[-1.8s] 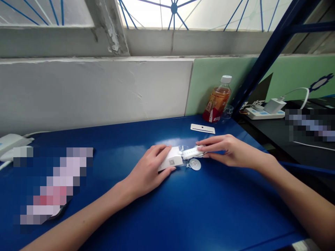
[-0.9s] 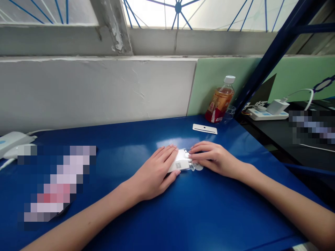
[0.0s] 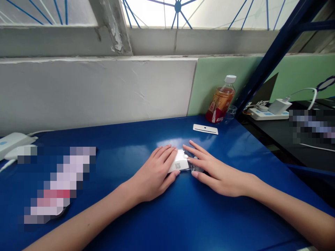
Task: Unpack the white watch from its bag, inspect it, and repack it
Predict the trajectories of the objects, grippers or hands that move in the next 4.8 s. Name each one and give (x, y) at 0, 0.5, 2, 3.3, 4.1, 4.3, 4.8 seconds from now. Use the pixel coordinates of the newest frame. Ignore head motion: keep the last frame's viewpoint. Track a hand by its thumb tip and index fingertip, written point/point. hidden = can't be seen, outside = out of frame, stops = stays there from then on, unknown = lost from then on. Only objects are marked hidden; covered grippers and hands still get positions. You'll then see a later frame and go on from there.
clear plastic bag with white card: (178, 161) (179, 161) (178, 162) (180, 163) (181, 163) (184, 164) (192, 161)
left hand: (178, 172)/(180, 153) (180, 174)/(181, 154) (179, 174)/(179, 154) (178, 172)/(181, 155) (178, 172)/(184, 153) (179, 173)/(185, 153) (168, 160)/(172, 139)
right hand: (194, 175)/(183, 162) (201, 154)/(196, 155) (192, 169)/(184, 157) (187, 178)/(182, 169) (200, 155)/(187, 151) (201, 157)/(192, 158) (202, 144)/(200, 147)

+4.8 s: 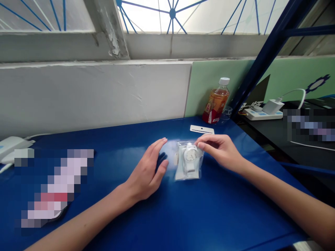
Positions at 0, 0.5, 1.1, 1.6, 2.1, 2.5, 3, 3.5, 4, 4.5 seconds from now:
white wristwatch: (190, 155) (184, 161) (180, 158) (181, 157) (181, 157) (181, 157) (180, 156) (180, 151) (182, 157) (182, 156)
clear plastic bag with white card: (188, 161) (187, 173) (183, 167) (183, 167) (183, 167) (183, 167) (183, 166) (177, 160) stops
left hand: (165, 161)/(168, 140) (180, 190)/(182, 154) (179, 184)/(177, 151) (180, 186)/(176, 151) (181, 185)/(176, 151) (181, 184)/(175, 150) (180, 183)/(176, 148) (166, 166)/(174, 151) (174, 172)/(176, 151) (175, 171)/(174, 150)
right hand: (198, 145)/(196, 148) (190, 156)/(184, 149) (193, 183)/(182, 150) (193, 187)/(183, 149) (192, 185)/(184, 148) (193, 186)/(184, 148) (194, 183)/(184, 146) (193, 160)/(187, 151) (193, 167)/(184, 149) (193, 167)/(183, 146)

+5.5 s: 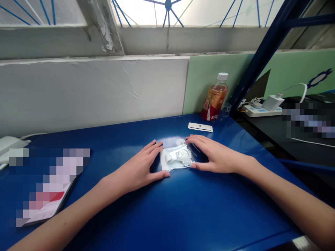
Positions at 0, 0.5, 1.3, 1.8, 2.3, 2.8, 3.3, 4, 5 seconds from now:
left hand: (169, 175)/(164, 146) (169, 175)/(165, 147) (169, 166)/(173, 151) (165, 163)/(169, 146) (170, 172)/(171, 149) (170, 170)/(174, 149) (172, 174)/(174, 151) (172, 173)/(173, 152) (166, 171)/(170, 152)
right hand: (192, 168)/(185, 143) (196, 168)/(187, 142) (195, 173)/(184, 148) (195, 151)/(188, 150) (193, 149)/(187, 145) (188, 167)/(183, 151) (190, 158)/(182, 151) (192, 160)/(178, 152) (194, 153)/(189, 153)

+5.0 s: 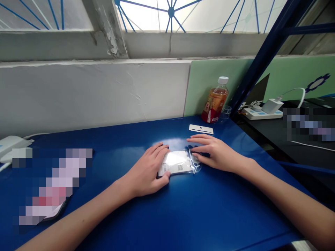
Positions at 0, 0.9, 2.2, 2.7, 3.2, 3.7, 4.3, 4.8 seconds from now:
white wristwatch: hidden hidden (191, 156) (193, 156) (197, 154) (197, 152) (217, 130) (219, 144)
right hand: (195, 154)/(190, 154) (191, 166)/(185, 158) (199, 160)/(194, 157) (191, 165)/(187, 154) (198, 163)/(192, 151) (193, 160)/(187, 153) (203, 135)/(211, 134) (212, 132)/(216, 138)

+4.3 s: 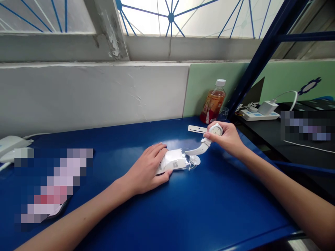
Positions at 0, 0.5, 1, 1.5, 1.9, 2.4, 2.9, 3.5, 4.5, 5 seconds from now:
white wristwatch: (215, 130) (217, 144) (212, 137) (213, 139) (189, 127) (178, 133) (174, 131) (166, 122) (167, 128) (168, 128)
clear plastic bag with white card: (174, 161) (175, 163) (175, 163) (177, 164) (181, 164) stops
left hand: (170, 171)/(170, 153) (171, 174)/(171, 154) (171, 175)/(172, 154) (175, 176)/(173, 149) (185, 178)/(188, 159) (184, 155)/(191, 161) (179, 154)/(191, 164) (171, 145)/(184, 155) (173, 148)/(188, 159) (175, 148)/(186, 157)
right hand: (201, 135)/(209, 135) (210, 132)/(213, 138) (207, 135)/(201, 127) (206, 137)/(195, 128) (181, 130)/(171, 116) (178, 126)/(162, 124) (171, 131)/(160, 128) (166, 116)/(150, 121) (173, 116)/(152, 127) (171, 121)/(154, 127)

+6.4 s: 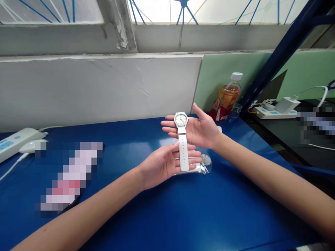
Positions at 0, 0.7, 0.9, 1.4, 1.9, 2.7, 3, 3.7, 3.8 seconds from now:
white wristwatch: (181, 120) (180, 119) (183, 119) (181, 120) (181, 121) (181, 121) (182, 119) (178, 133) (176, 135)
left hand: (180, 142)/(196, 149) (178, 142)/(190, 149) (185, 144)/(191, 146) (187, 147)/(196, 152) (186, 150)/(199, 152) (184, 148)/(196, 150) (182, 143)/(194, 151) (191, 152)/(191, 150) (192, 151)/(192, 158)
right hand: (192, 104)/(166, 118) (181, 114)/(168, 118) (181, 110)/(178, 117) (178, 120)/(165, 117) (181, 118)/(165, 120) (185, 112)/(166, 116) (185, 111)/(173, 114) (173, 123)/(167, 130) (173, 121)/(164, 130)

